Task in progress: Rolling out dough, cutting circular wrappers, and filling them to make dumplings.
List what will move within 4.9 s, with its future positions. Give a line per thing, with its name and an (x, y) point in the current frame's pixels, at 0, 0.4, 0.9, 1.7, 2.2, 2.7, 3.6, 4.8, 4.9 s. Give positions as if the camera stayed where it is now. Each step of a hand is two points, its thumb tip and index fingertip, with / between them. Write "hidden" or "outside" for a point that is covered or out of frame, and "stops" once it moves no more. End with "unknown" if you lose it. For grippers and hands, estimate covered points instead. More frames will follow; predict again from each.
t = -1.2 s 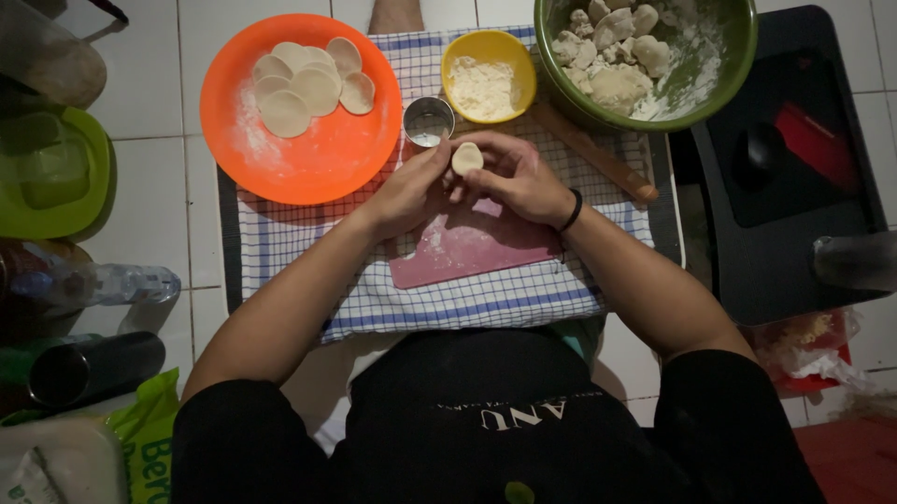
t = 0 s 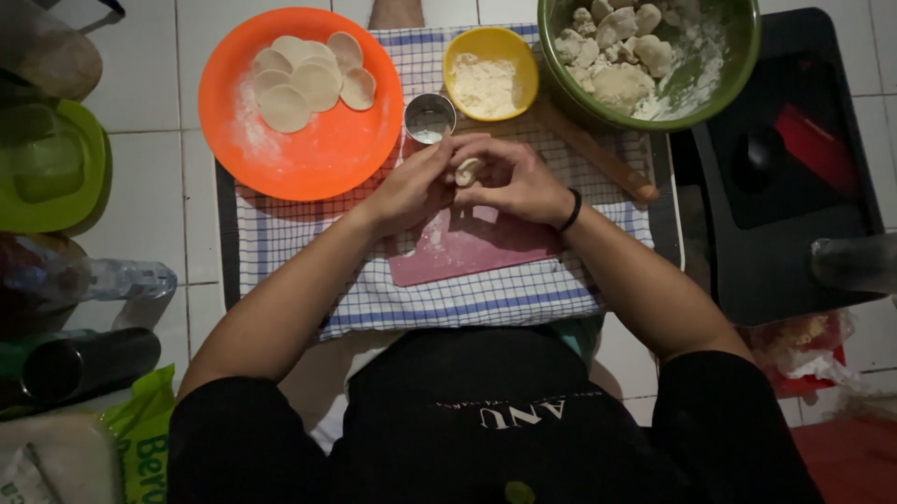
right hand: (461, 198)/(455, 165) (465, 169)/(449, 157) (464, 184)/(463, 161) (460, 187)/(449, 157) (468, 174)/(451, 151) (460, 174)/(454, 156) (466, 173)/(456, 164) (473, 158)/(449, 154) (473, 165)/(456, 154)

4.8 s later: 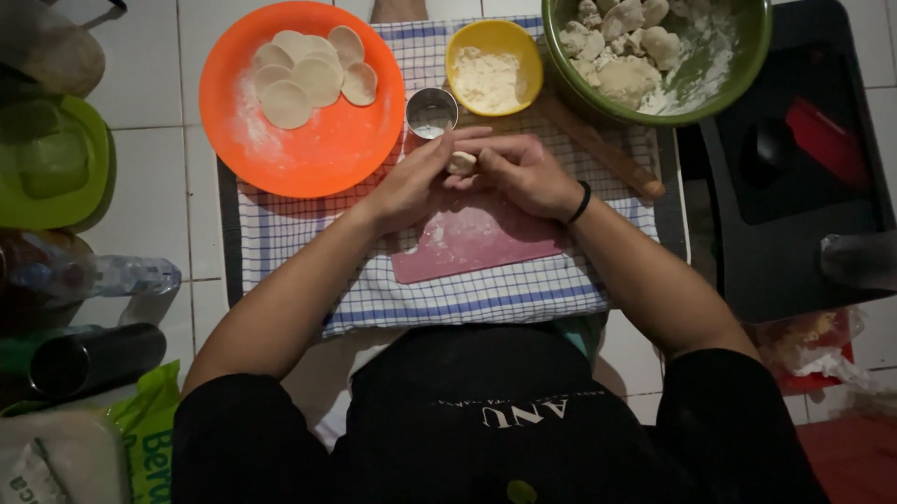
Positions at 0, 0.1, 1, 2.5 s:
right hand: (472, 152)/(448, 149) (472, 160)/(455, 148) (470, 166)/(454, 133) (466, 171)/(460, 152)

